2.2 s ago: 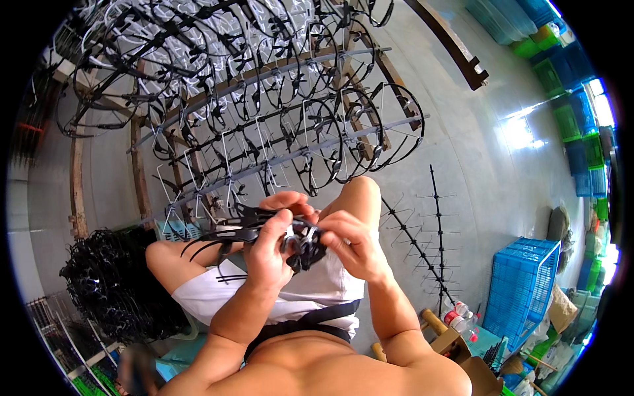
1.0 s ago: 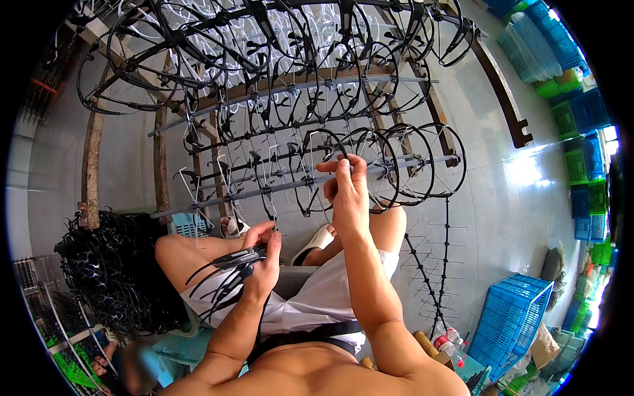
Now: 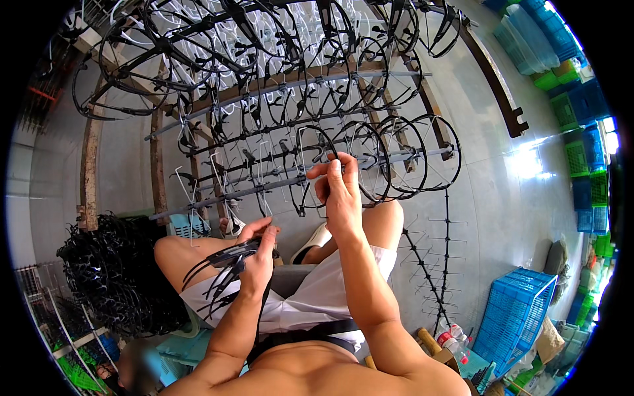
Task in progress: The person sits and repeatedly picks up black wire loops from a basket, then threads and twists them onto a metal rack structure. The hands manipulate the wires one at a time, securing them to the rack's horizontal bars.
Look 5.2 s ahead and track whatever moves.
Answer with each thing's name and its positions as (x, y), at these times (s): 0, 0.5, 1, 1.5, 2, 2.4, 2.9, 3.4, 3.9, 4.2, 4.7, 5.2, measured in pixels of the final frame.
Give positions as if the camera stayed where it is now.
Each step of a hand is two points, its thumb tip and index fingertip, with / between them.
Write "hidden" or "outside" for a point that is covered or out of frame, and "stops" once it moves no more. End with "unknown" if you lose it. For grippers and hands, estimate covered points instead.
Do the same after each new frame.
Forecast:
bunch of black eyeglass frames: (228, 264) (227, 256) (222, 251) (220, 250) (242, 280) (229, 280) (228, 288) (217, 298) (213, 279) (213, 277) (215, 275) (207, 262)
black eyeglass frame: hidden hidden hidden hidden hidden (252, 266) (244, 283) (333, 256) (273, 174) (273, 172) (273, 176) (282, 181)
left hand: (272, 228)/(268, 220) (268, 220)/(266, 214) (264, 216)/(263, 208) (263, 215)/(261, 207) (225, 249)/(247, 251) (240, 267)/(252, 253) (282, 278)/(272, 268) (258, 269)/(253, 259) (247, 234)/(244, 229) (245, 232)/(243, 226) (245, 232)/(243, 225) (241, 219)/(240, 212)
right hand: (337, 162)/(328, 158) (332, 203)/(329, 183) (320, 219)/(325, 194) (326, 222)/(342, 191) (272, 288)/(269, 269) (279, 264)/(276, 253) (267, 301)/(269, 301) (361, 201)/(343, 197) (284, 151)/(287, 152) (287, 149)/(285, 152) (285, 154)/(277, 155) (275, 227)/(285, 202)

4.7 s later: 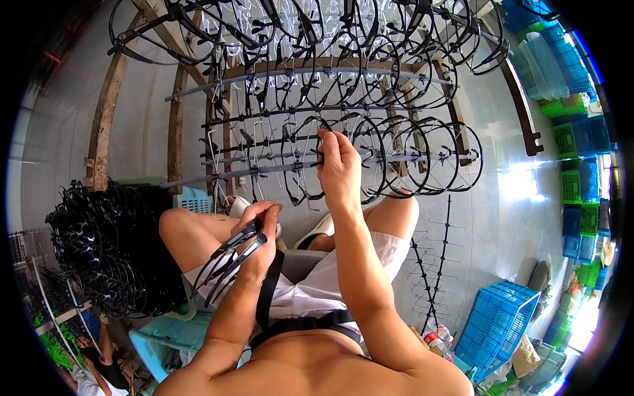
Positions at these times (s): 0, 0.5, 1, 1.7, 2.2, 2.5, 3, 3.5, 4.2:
bunch of black eyeglass frames: (235, 253) (229, 239) (217, 251) (197, 263) (197, 259) (193, 250) (195, 256) (191, 248) (193, 250)
black eyeglass frame: (313, 154) (323, 161) (299, 162) stops
black eyeglass frame: hidden hidden (255, 252) (289, 148) (276, 156) (278, 159) (275, 155) (278, 162) (280, 162)
left hand: (274, 209)/(271, 202) (274, 195)/(272, 188) (219, 227)/(250, 209) (229, 216)/(227, 205) (228, 215)/(230, 209) (223, 204)/(223, 197) (225, 212)/(226, 205) (225, 205)/(226, 199) (227, 209)/(225, 200)
right hand: (329, 135)/(317, 135) (306, 207)/(321, 183) (267, 254)/(264, 237) (287, 153)/(287, 154) (292, 156)/(281, 164) (294, 168)/(283, 171) (288, 154)/(278, 160) (283, 189)/(274, 188) (272, 215)/(288, 177)

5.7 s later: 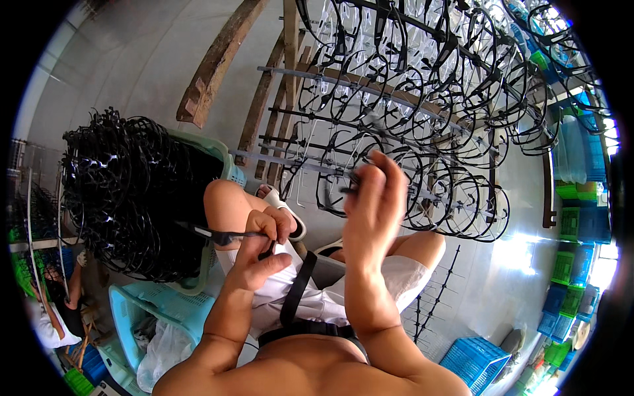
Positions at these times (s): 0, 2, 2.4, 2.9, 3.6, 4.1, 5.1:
bunch of black eyeglass frames: (228, 237) (251, 223) (250, 216) (254, 216) (237, 175) hidden hidden
black eyeglass frame: (365, 168) (322, 170) (321, 167) (321, 167) hidden hidden hidden
gray metal rod with wire hooks: (359, 176) (359, 176) (359, 176) (359, 176) (367, 173) (434, 73) hidden
left hand: (289, 251)/(270, 239) (298, 196)/(298, 189) (295, 205)/(297, 197) (300, 207)/(301, 199) (246, 157)/(246, 147) unknown
right hand: (372, 169)/(370, 157) (306, 208)/(316, 184) (369, 195)/(367, 177) (367, 136)/(370, 131) (480, 224)/(492, 209) (569, 259)/(577, 259) unknown

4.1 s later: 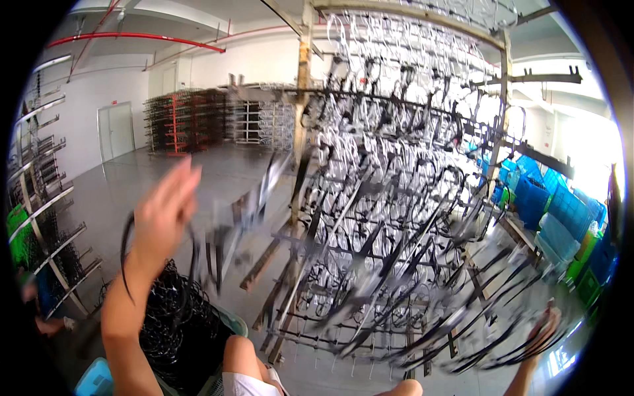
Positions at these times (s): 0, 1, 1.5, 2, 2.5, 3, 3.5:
bunch of black eyeglass frames: (158, 252) (268, 10) (163, 34) (173, 210) (252, 369) (255, 355) (263, 353)
gray metal rod with wire hooks: (381, 272) (410, 26) (416, 8) hidden hidden hidden hidden
dark metal rod with wire hooks: hidden hidden (348, 351) (348, 351) (348, 351) (342, 360) (354, 371)
left hand: (184, 196)/(191, 169) (282, 10)/(281, 19) (190, 18)/(194, 13) (157, 196)/(167, 218) (289, 362)/(297, 359) (257, 340)/(259, 346) (266, 339)/(269, 342)
right hand: (542, 317)/(549, 309) (568, 103)/(563, 89) (529, 81)/(530, 82) (533, 82)/(536, 77) (428, 343)/(429, 342) (410, 361)/(404, 364) (415, 372)/(413, 374)

